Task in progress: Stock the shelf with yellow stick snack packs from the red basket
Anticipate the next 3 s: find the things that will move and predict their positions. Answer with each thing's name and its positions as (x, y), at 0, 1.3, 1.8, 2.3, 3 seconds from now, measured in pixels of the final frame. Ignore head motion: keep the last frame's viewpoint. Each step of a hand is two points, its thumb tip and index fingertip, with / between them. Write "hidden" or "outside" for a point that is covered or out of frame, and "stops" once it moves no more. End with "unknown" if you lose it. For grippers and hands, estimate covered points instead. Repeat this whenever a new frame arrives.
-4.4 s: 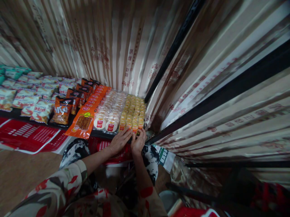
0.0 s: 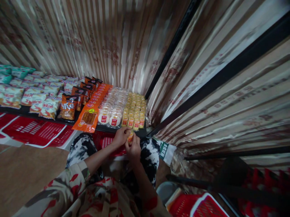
yellow snack pack with red label: (130, 136) (143, 124) stops
left hand: (129, 131)/(131, 130) (135, 130)/(140, 126) stops
right hand: (127, 140)/(133, 132) (142, 127)/(146, 121) (140, 126)/(146, 122) (138, 131)/(143, 125) (137, 134)/(141, 126)

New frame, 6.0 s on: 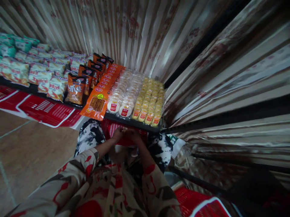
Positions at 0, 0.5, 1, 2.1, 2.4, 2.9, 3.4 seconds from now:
yellow snack pack with red label: (125, 131) (125, 133) (127, 136) (135, 128) (135, 124) (135, 118) (134, 117)
left hand: (124, 132)/(124, 130) (122, 130)/(125, 128) (123, 140)/(126, 132) (132, 136)/(133, 131) (132, 132)/(133, 127) (132, 123)/(132, 118) (132, 121)/(132, 117)
right hand: (128, 133)/(126, 131) (126, 134)/(126, 133) (129, 135)/(132, 132) (134, 134)/(136, 127) (135, 130)/(138, 123) (137, 125)/(138, 119) (138, 126)/(139, 118)

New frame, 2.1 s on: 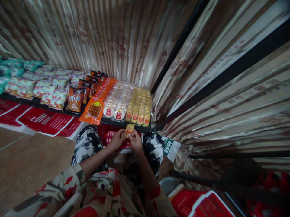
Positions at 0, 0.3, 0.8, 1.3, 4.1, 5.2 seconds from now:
yellow snack pack with red label: (129, 130) (129, 126) (128, 120) stops
left hand: (126, 136)/(127, 132) (126, 132)/(127, 128) (126, 124)/(126, 120) (126, 123)/(125, 120) (124, 141)/(130, 138) unknown
right hand: (129, 134)/(129, 128) (129, 130)/(132, 124) (130, 125)/(130, 120) (131, 126)/(131, 119) unknown

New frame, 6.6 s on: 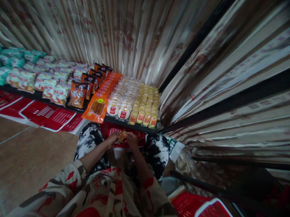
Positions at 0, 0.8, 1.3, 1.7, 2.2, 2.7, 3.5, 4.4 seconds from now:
yellow snack pack with red label: (123, 136) (126, 140) (130, 137) (136, 132) (140, 125) (141, 122) stops
left hand: (122, 139)/(123, 135) (128, 145)/(124, 141) (130, 143)/(129, 138) (133, 137)/(134, 132) (136, 132)/(138, 126) (136, 129)/(140, 124) (134, 126)/(136, 120) (137, 125)/(136, 124)
right hand: (126, 136)/(125, 134) (129, 141)/(132, 136) (132, 139)/(134, 136) (136, 136)/(140, 129) (142, 128)/(146, 124) (141, 126)/(145, 122) (141, 125)/(146, 119) (141, 124)/(141, 120)

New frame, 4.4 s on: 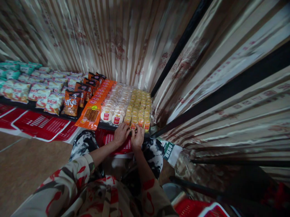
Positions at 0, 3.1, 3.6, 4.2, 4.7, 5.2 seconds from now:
yellow snack pack with red label: hidden (120, 137) (118, 143) (127, 140) (139, 131) (140, 127)
left hand: (130, 129)/(130, 129) (118, 141)/(120, 139) (114, 143)/(117, 138) (125, 144)/(124, 141) (135, 137)/(137, 132) (132, 132)/(133, 126)
right hand: (134, 129)/(134, 124) (117, 136)/(117, 139) (119, 141)/(119, 142) (126, 142)/(128, 138) (139, 135)/(142, 131) (142, 131)/(143, 126)

